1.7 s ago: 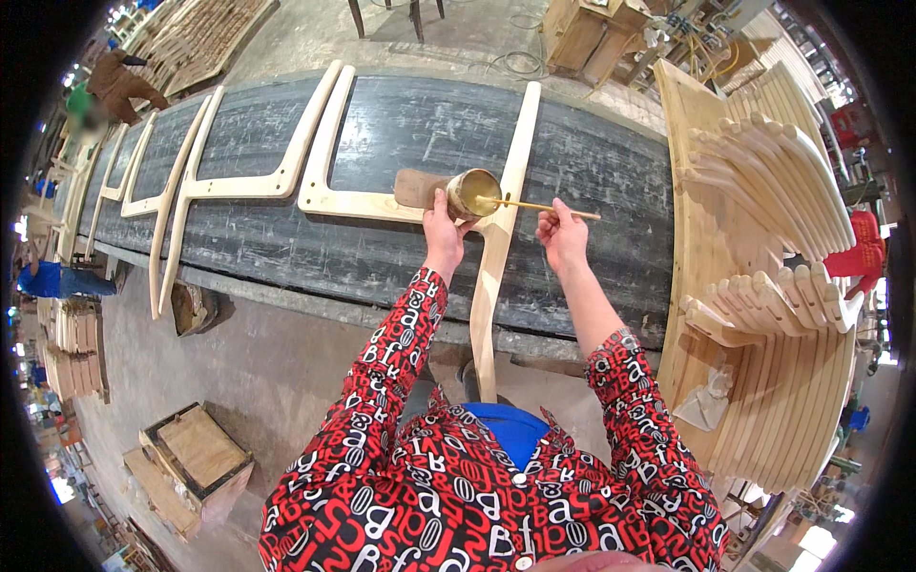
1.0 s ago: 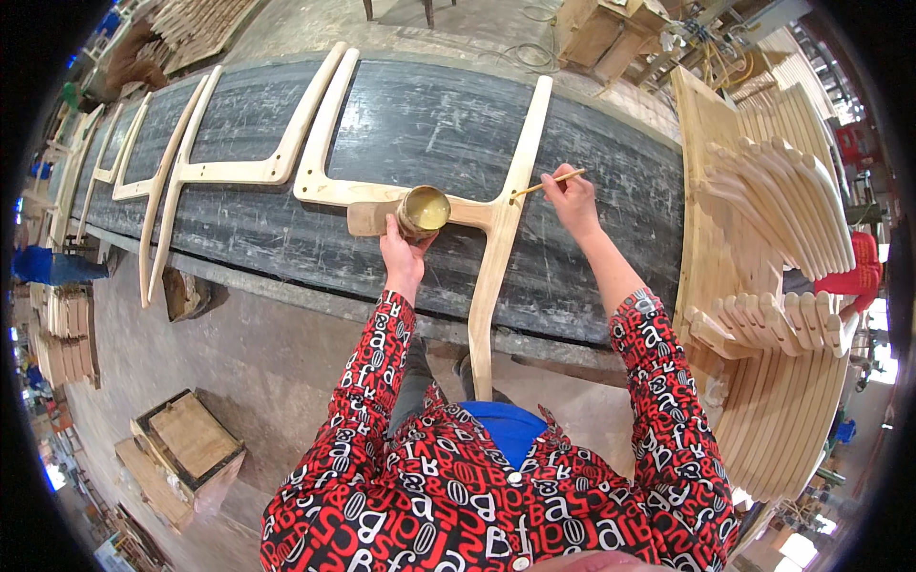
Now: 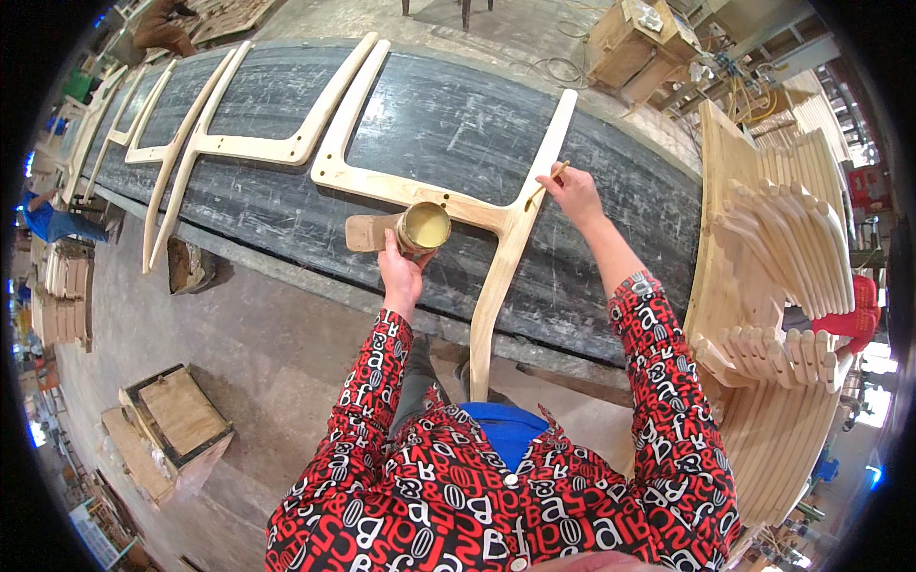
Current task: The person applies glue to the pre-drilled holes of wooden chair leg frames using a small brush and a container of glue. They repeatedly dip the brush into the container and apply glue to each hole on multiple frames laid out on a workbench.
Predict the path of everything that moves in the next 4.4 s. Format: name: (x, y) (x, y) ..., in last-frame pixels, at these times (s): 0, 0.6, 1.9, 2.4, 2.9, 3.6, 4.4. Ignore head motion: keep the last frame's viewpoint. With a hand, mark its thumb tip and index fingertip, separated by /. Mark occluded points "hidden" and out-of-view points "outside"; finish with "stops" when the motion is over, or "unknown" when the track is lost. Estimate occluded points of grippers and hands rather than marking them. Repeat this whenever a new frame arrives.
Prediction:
glue can with flat brown paddle: (419, 229) (365, 273) (303, 240) (329, 238) (346, 268) (387, 293) (469, 241)
thin glue brush: (548, 183) (549, 196) hidden hidden (701, 172) (598, 218) (542, 220)
wooden chair side frame: hidden hidden hidden (834, 312) (655, 196) (559, 240) (559, 240)
left hand: (385, 229)/(402, 220) (334, 280)/(352, 267) (271, 264)/(289, 236) (303, 255)/(320, 233) (322, 287)/(335, 265) (359, 307)/(372, 290) (441, 235)/(457, 233)
right hand: (538, 178)/(551, 178) (554, 198)/(551, 197) (768, 309)/(780, 307) (832, 360)/(853, 352) (655, 197)/(655, 184) (569, 228)/(579, 216) (541, 213)/(540, 217)

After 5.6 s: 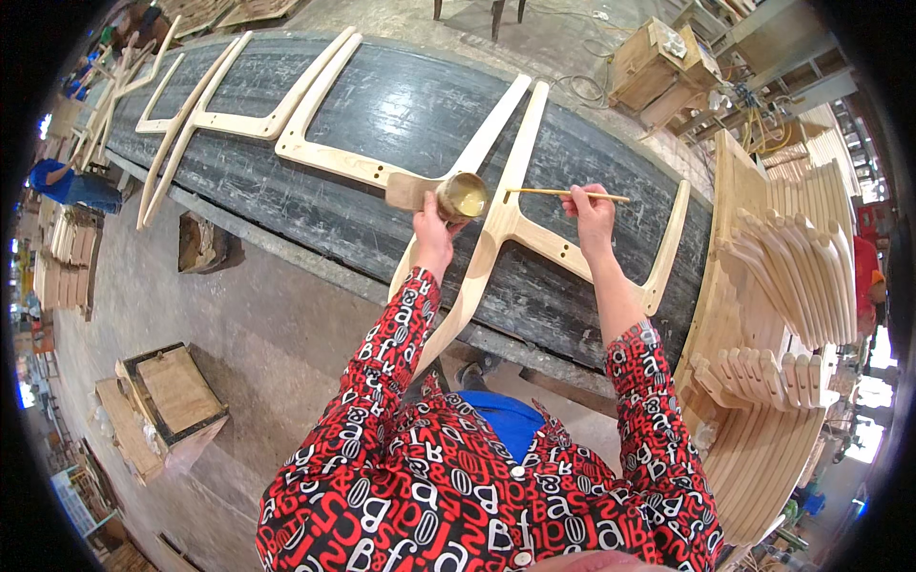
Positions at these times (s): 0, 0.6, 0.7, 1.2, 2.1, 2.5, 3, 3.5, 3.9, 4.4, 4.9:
glue can with flat brown paddle: (457, 197) (401, 231) (399, 230) (403, 228) (479, 210) (502, 212) (512, 220) (458, 237) (450, 243) stops
thin glue brush: (567, 193) (529, 184) (523, 182) (525, 170) (552, 200) (575, 228) (584, 232) (572, 232) (568, 226) (558, 224) (560, 228)
left hand: (432, 190)/(452, 190) (369, 235)/(385, 227) (367, 234)/(384, 225) (371, 231)/(392, 221) (450, 201)/(463, 201) (472, 203)/(485, 201) (483, 209)/(497, 207) (429, 235)/(445, 227) (420, 243)/(437, 235) stops
right hand: (578, 187)/(578, 194) (524, 180)/(531, 182) (518, 177)/(526, 180) (515, 167)/(527, 168) (553, 191)/(554, 199) (591, 226)/(590, 227) (604, 224)/(599, 234) (570, 224)/(579, 232) (564, 220)/(574, 225) (554, 221)/(565, 224) (557, 225)/(567, 228)

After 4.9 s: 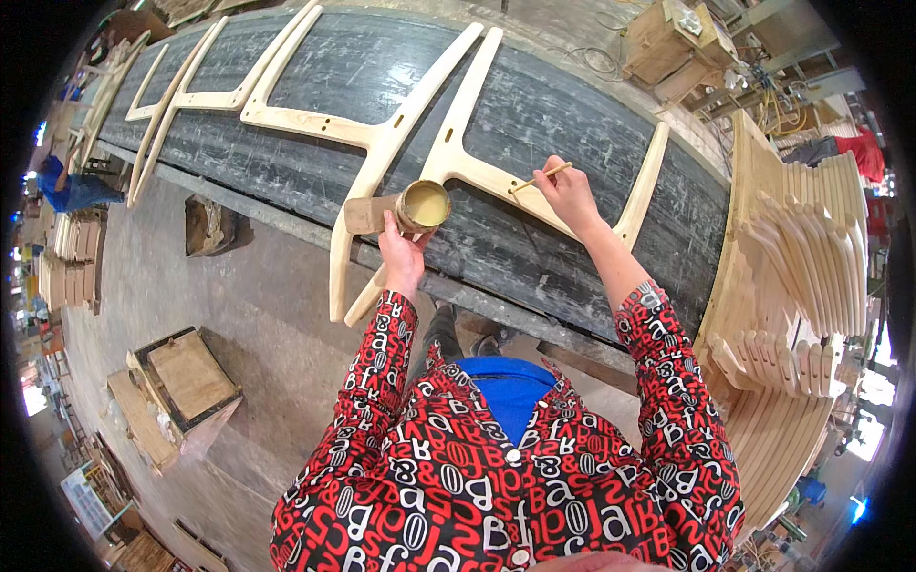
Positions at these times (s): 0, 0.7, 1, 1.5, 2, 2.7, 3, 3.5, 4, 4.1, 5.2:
glue can with flat brown paddle: (418, 207) (432, 206) (441, 204) (492, 199) (562, 212) (578, 224) (596, 229) (587, 224) (582, 228) (562, 225) (513, 239)
thin glue brush: (540, 177) (533, 187) (546, 184) (573, 205) (630, 240) (658, 245) (652, 249) (648, 252) (647, 247) (654, 243) (628, 226)
left hand: (384, 211)/(404, 201) (399, 209)/(419, 200) (409, 202)/(423, 197) (467, 189)/(475, 189) (534, 199)/(550, 199) (560, 211)/(570, 211) (576, 212)/(583, 213) (566, 209)/(577, 209) (557, 212)/(569, 212) (539, 215)/(552, 214) (487, 236)/(502, 229)
right hand: (536, 173)/(548, 177) (535, 188)/(532, 184) (550, 184)/(553, 186) (576, 197)/(576, 204) (644, 240)/(640, 240) (670, 239)/(665, 247) (654, 241)/(653, 248) (663, 250)/(660, 253) (662, 241)/(657, 250) (664, 235)/(659, 245) (627, 221)/(633, 227)

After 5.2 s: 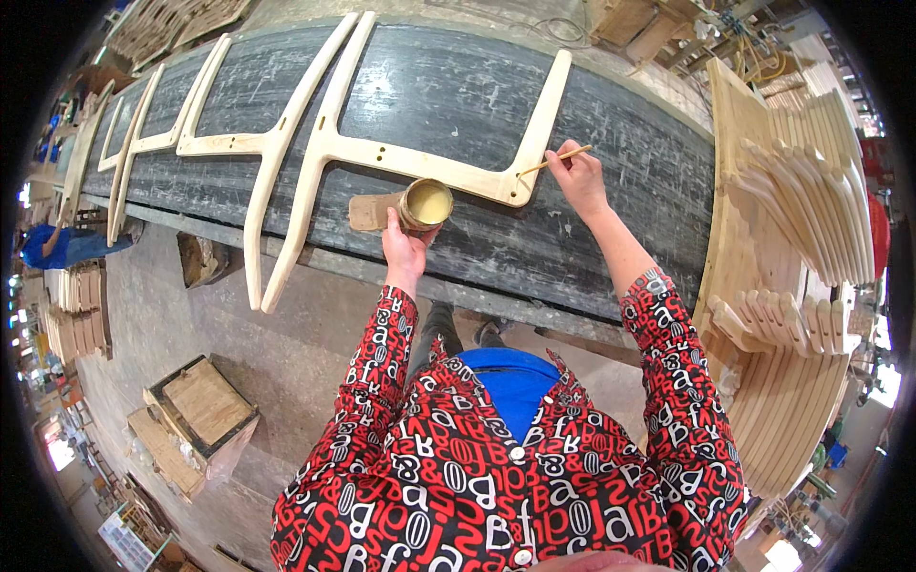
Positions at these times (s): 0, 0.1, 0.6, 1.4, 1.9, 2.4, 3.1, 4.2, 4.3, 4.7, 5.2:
glue can with flat brown paddle: (422, 206) (423, 204) (423, 198) (428, 206) (429, 194) (417, 194) (409, 248) (392, 244) (404, 246) (453, 244) (516, 243)
thin glue brush: (552, 160) (551, 161) (540, 163) (530, 180) (548, 203) (641, 182) hidden (706, 441) (704, 429) (679, 404) (640, 278)
wooden chair side frame: hidden hidden hidden hidden hidden hidden (823, 195) (705, 201) (675, 224) (589, 248) (589, 248)
left hand: (388, 208)/(410, 198) (389, 206)/(410, 196) (390, 198)/(409, 188) (395, 207)/(414, 196) (394, 193)/(415, 184) (391, 192)/(411, 181) (387, 265)/(404, 245) (365, 247)/(387, 232) (376, 248)/(398, 234) (424, 240)/(445, 234) (490, 232)/(503, 228)
right hand: (547, 153)/(561, 161) (543, 154)/(555, 160) (537, 164)/(546, 162) (522, 181)/(534, 182) (553, 208)/(550, 204) (665, 168)/(661, 167) (859, 205)/(850, 196) (723, 419)/(757, 379) (691, 429)/(723, 393) (660, 412)/(668, 396) (647, 280)/(641, 276)

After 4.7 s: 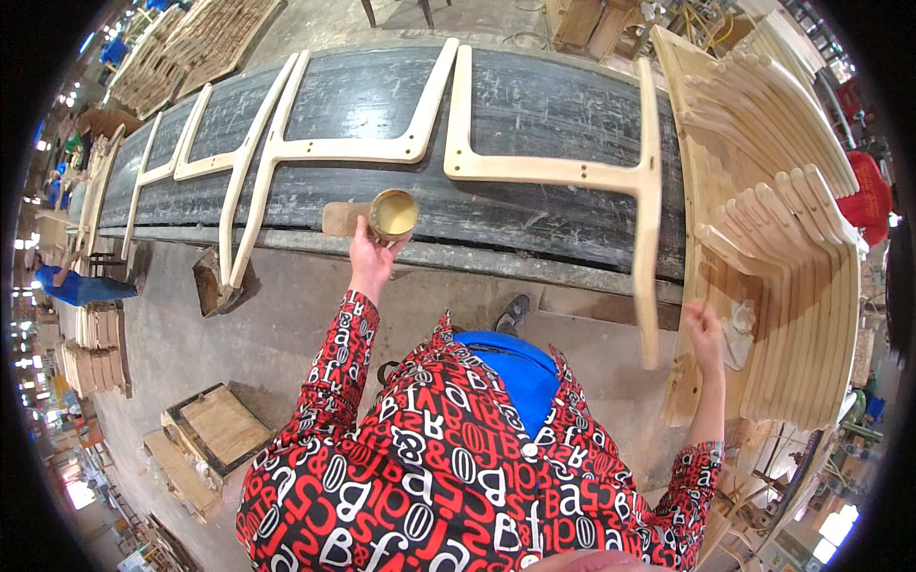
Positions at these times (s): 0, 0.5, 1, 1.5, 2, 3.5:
glue can with flat brown paddle: (388, 216) (442, 189) (421, 178) (427, 159) (389, 191) (379, 222)
thin glue brush: (704, 300) (563, 155) (483, 157) (484, 155) (475, 139) (453, 134)
left hand: (358, 218)/(379, 210) (409, 184)/(426, 182) (388, 176)/(410, 172) (396, 158)/(417, 154) (360, 197)/(378, 187) (352, 229)/(367, 218)
right hand: (686, 319)/(688, 297) (570, 152)/(566, 154) (495, 141)/(493, 149) (497, 142)/(497, 150) (470, 130)/(478, 136) (447, 133)/(456, 133)

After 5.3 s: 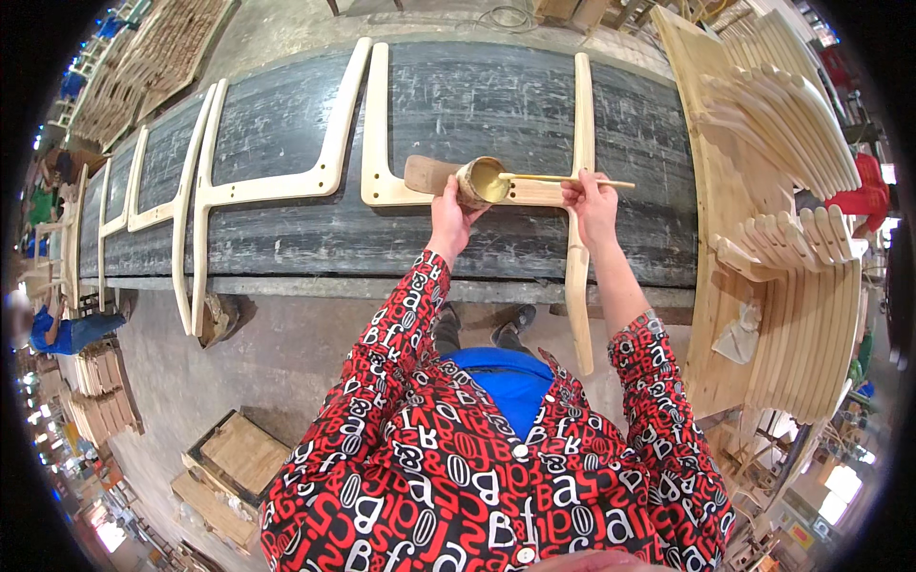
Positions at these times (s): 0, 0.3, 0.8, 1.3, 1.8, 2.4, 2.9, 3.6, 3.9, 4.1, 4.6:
glue can with flat brown paddle: (479, 182) (450, 201) (423, 217) (426, 222) (439, 222) (459, 217) (501, 212) (561, 183) (550, 177) (527, 191) (505, 220)
thin glue brush: (567, 179) (560, 178) (541, 174) (530, 174) (543, 187) (557, 194) (569, 197) (623, 185) (634, 167) (628, 163) (599, 171)
left hand: (449, 176)/(470, 173) (423, 198)/(441, 191) (395, 218)/(413, 210) (399, 222)/(418, 215) (409, 222)/(427, 213) (431, 219)/(442, 210) (476, 210)/(479, 203) (534, 182)/(549, 175) (525, 175)/(539, 170) (503, 193)/(515, 183) (479, 230)/(487, 216)
right hand: (582, 169)/(577, 177) (559, 168)/(565, 178) (537, 169)/(549, 174) (524, 170)/(537, 174) (545, 190)/(542, 189) (567, 185)/(561, 191) (566, 186)/(569, 195) (635, 176)/(633, 185) (643, 157)/(642, 167) (626, 154)/(630, 165) (592, 169)/(598, 168)

